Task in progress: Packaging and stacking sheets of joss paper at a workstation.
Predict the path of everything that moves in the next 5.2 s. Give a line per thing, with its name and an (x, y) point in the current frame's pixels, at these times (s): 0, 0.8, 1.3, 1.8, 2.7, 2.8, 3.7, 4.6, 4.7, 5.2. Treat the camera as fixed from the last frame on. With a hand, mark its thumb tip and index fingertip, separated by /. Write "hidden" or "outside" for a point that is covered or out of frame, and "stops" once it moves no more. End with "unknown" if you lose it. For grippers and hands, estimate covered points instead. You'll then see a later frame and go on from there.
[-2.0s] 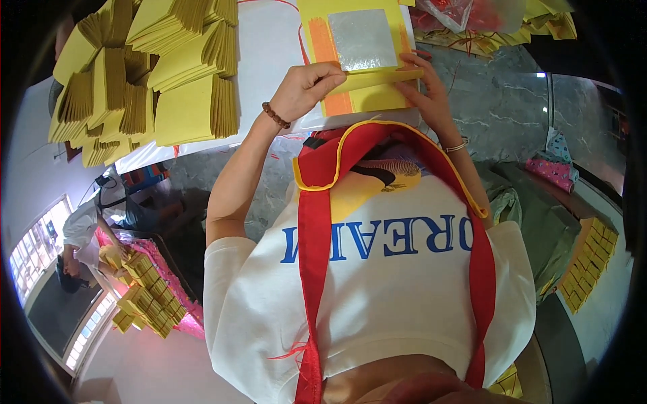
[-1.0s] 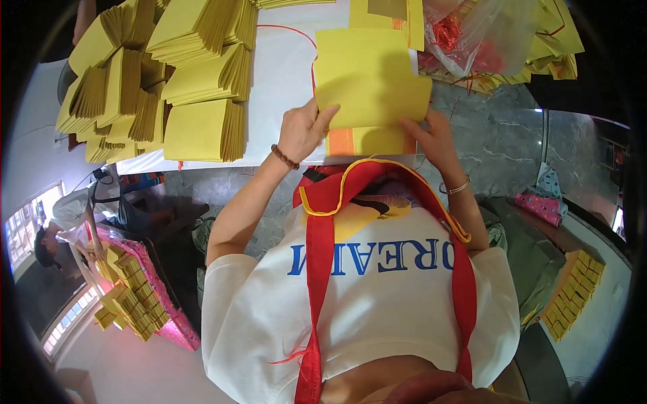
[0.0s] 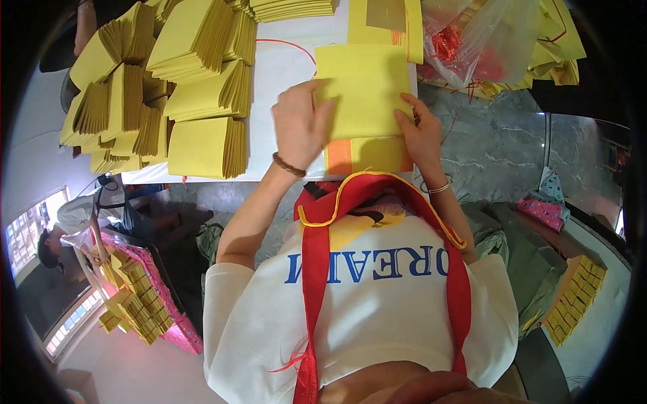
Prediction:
yellow joss paper sheaf with silver foil: (364, 95) (359, 84) (361, 80) (360, 84) outside outside outside outside stops
left hand: (330, 102)/(320, 89) (374, 132)/(378, 99) (355, 137)/(363, 109) (362, 141)/(376, 113) outside outside (286, 12)/outside (314, 19)/outside (321, 34)/(319, 11) (313, 93)/(314, 77)
right hand: (398, 114)/(403, 98) (366, 134)/(375, 104) (364, 131)/(375, 102) (379, 122)/(383, 93) (409, 117)/(409, 102) (409, 117)/(410, 102) (410, 114)/(410, 102) (460, 131)/(458, 122) (468, 138)/(469, 125) (591, 225)/(603, 285)

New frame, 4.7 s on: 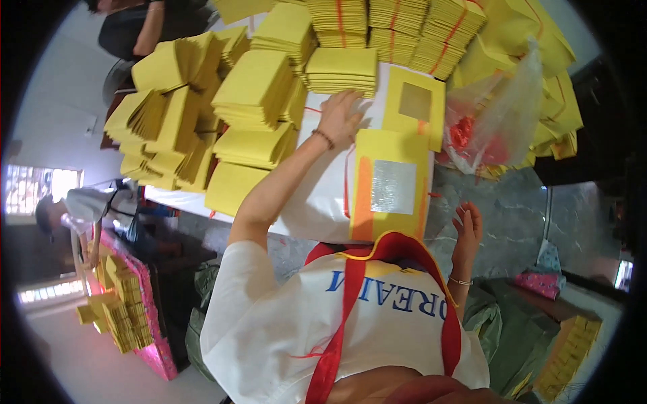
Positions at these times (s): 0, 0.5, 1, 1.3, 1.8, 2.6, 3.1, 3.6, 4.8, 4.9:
left hand: (358, 115)/(360, 94) (351, 167)/(354, 154) (381, 197)/(388, 182) (363, 199)/(361, 179) (365, 191)/(346, 173) (368, 198)/(354, 176) (367, 195)/(355, 174) (368, 196)/(355, 175) (358, 191)/(355, 180) (360, 188)/(357, 177)
right hand: (468, 213)/(469, 202) (570, 267)/(588, 312) (422, 192)/(441, 163) (428, 191)/(438, 175) (428, 187)/(423, 176) (421, 192)/(419, 181) (420, 190)/(418, 177) (425, 190)/(425, 183) (420, 194)/(417, 183) (419, 191)/(417, 180)

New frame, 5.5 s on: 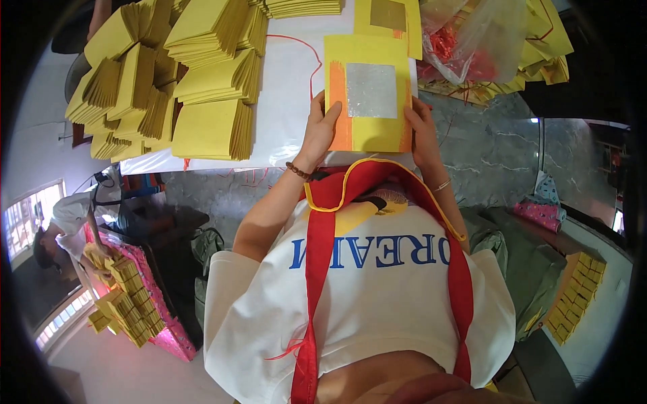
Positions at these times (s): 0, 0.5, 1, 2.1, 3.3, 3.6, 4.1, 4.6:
yellow joss paper sheaf with silver foil: (369, 92) (368, 90) (369, 90) (367, 84) (368, 88) (370, 86) (371, 81) (371, 77)
left hand: (337, 102)/(328, 91) (350, 151)/(355, 128) (347, 128)/(347, 121) (342, 116)/(340, 121) (347, 123)/(348, 123) (348, 141)/(352, 117) (322, 106)/(345, 90) (337, 106)/(332, 112)
right hand: (408, 107)/(407, 96) (396, 128)/(393, 118) (424, 109)/(398, 117) (403, 118)/(396, 107) (399, 125)/(396, 112) (402, 126)/(397, 113) (405, 119)/(411, 94) (399, 119)/(399, 105)

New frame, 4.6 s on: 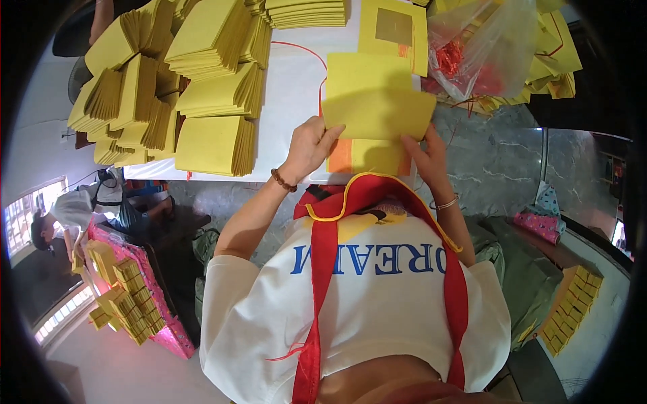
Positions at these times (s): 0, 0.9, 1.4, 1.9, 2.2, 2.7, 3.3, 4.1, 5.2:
yellow joss paper sheaf with silver foil: (374, 101) (371, 100) (371, 100) (370, 99) (372, 94) (374, 88) (371, 91) (372, 90) outside
left hand: (339, 128)/(334, 133) (341, 127)/(328, 96) (340, 121)/(333, 96) (388, 136)/(388, 97) (373, 137)/(376, 103) (370, 116)/(380, 93) (366, 144)/(384, 119) (363, 125)/(376, 110) (295, 1)/outside
right hand: (400, 142)/(401, 127) (401, 131)/(403, 109) (401, 127)/(404, 108) (399, 131)/(403, 110) (362, 145)/(370, 112) (368, 138)/(376, 110) (368, 135)/(372, 105) (420, 115)/(421, 97) (407, 134)/(411, 116)

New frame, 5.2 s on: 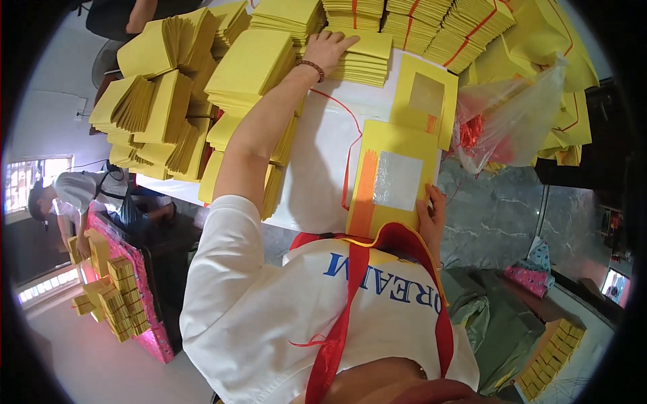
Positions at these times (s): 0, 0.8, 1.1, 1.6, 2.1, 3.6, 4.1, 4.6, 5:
left hand: (339, 49)/(357, 38) (333, 65)/(352, 46) (338, 66)/(354, 42) (353, 67)/(363, 45) (349, 66)/(365, 48) (370, 84)/(367, 82) (373, 83)/(371, 81) (358, 73)/(377, 74) (348, 66)/(363, 69)
right hand: (419, 203)/(426, 187) (418, 202)/(425, 186) (420, 202)/(426, 186) (432, 207)/(433, 198) (429, 207)/(429, 201) (427, 207)/(432, 199) (438, 208)/(438, 203) (433, 206)/(435, 200) (429, 207)/(431, 200)

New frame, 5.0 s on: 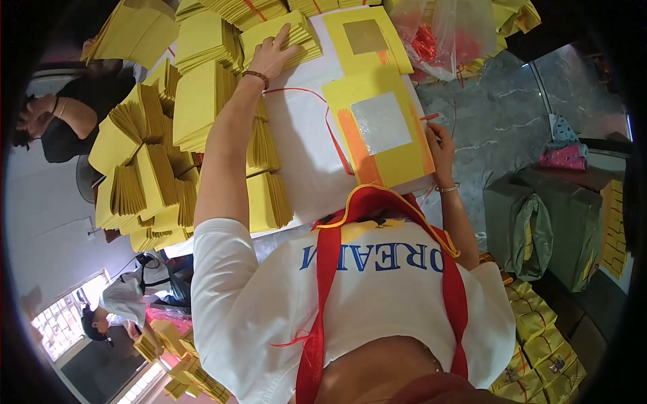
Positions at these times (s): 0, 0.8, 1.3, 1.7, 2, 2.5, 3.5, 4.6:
left hand: (282, 54)/(295, 48) (287, 62)/(289, 51) (287, 60)/(293, 49) (293, 63)/(300, 57) (294, 55)/(310, 38) (327, 89)/(327, 75) (361, 157)/(361, 141) (297, 179)/(238, 184)
right hand: (429, 131)/(428, 124) (427, 130)/(426, 123) (428, 131)/(427, 124) (429, 135)/(428, 128) (428, 132)/(427, 125) (429, 130)/(426, 123) (420, 127)/(414, 121) (418, 130)/(413, 109)

